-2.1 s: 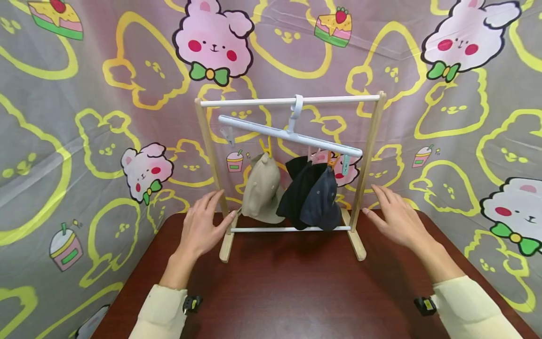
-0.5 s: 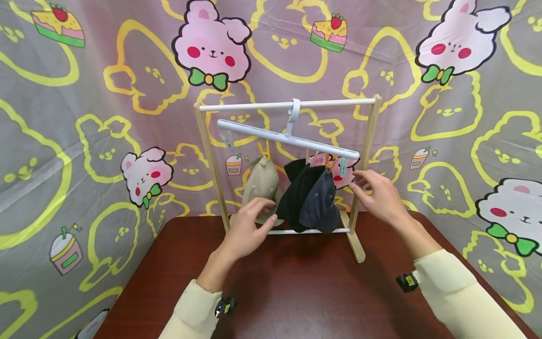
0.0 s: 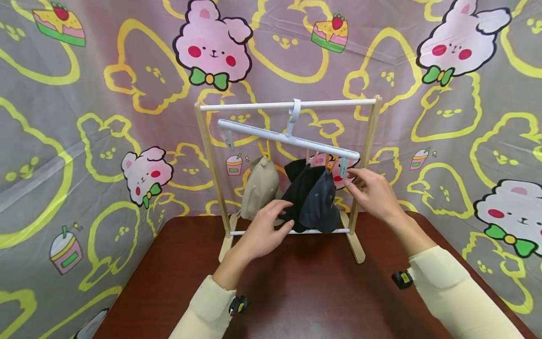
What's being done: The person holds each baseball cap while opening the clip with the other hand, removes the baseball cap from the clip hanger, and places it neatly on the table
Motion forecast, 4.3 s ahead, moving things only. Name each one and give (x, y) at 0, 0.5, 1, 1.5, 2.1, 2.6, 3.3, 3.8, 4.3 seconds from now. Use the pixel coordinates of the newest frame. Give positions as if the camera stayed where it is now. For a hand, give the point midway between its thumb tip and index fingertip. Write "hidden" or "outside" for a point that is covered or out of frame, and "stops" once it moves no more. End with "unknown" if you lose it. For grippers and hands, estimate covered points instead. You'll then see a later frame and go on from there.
navy baseball cap: (320, 202) (320, 202) (320, 202) (318, 203) (317, 203) (318, 207) (312, 208) (307, 210) (304, 211)
left hand: (293, 214) (302, 216) (306, 216) (307, 218) (305, 210) (307, 204) (305, 208) (297, 200) (293, 198)
right hand: (346, 177) (338, 174) (333, 165) (329, 164) (325, 162) (324, 163) (321, 166) stops

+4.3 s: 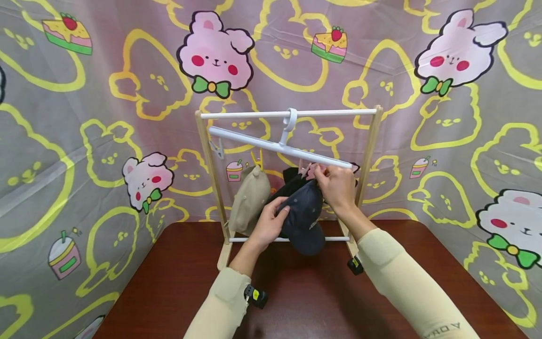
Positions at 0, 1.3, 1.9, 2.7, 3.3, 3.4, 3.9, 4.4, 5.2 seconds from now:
navy baseball cap: (303, 218) (294, 238) (287, 244) (260, 260) (239, 265) (234, 266) (223, 269) (221, 277) (212, 274)
left hand: (292, 204) (284, 210) (276, 216) (247, 226) (223, 233) (217, 234) (197, 243) (190, 241) (282, 220)
right hand: (320, 174) (322, 170) (326, 171) (328, 181) (324, 181) (324, 179) (320, 177) (317, 172) (319, 170)

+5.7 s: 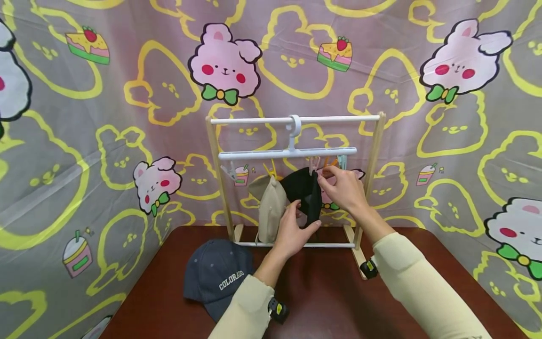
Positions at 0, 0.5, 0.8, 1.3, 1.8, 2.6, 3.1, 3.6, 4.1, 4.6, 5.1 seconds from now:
black baseball cap: (307, 197) (306, 196) (307, 203) (308, 208) (307, 209) (299, 212) (296, 218) (296, 224) (296, 234) (300, 242) (312, 253)
pale blue clip hanger: (290, 153) (290, 153) (291, 153) (293, 153) (292, 154) (293, 156) (292, 155) (292, 156) (294, 155) (296, 156) (302, 155)
left hand: (310, 211) (309, 210) (303, 212) (299, 214) (299, 215) (290, 218) (289, 209) (285, 209) (284, 214) (290, 222) (302, 231)
right hand: (320, 174) (317, 173) (316, 171) (315, 172) (314, 172) (313, 175) (310, 176) (309, 176) (309, 175) (312, 173) (318, 172)

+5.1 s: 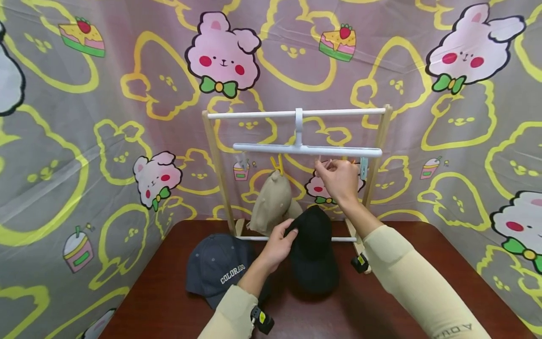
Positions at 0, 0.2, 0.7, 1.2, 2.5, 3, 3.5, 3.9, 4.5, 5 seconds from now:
black baseball cap: (313, 250) (319, 252) (332, 261) (330, 268) (322, 274) stops
beige baseball cap: (273, 202) (273, 202) (273, 202) (273, 202) (273, 202) (273, 202) (277, 210) (278, 212) (275, 215) (275, 217)
left hand: (303, 226) (307, 229) (316, 241) (311, 255) (256, 229) (260, 202) (271, 198) (275, 205) (277, 207) (275, 203)
right hand: (319, 167) (320, 168) (324, 170) (320, 170) (307, 172) (299, 165) (293, 165) (286, 165) (281, 168) (285, 168)

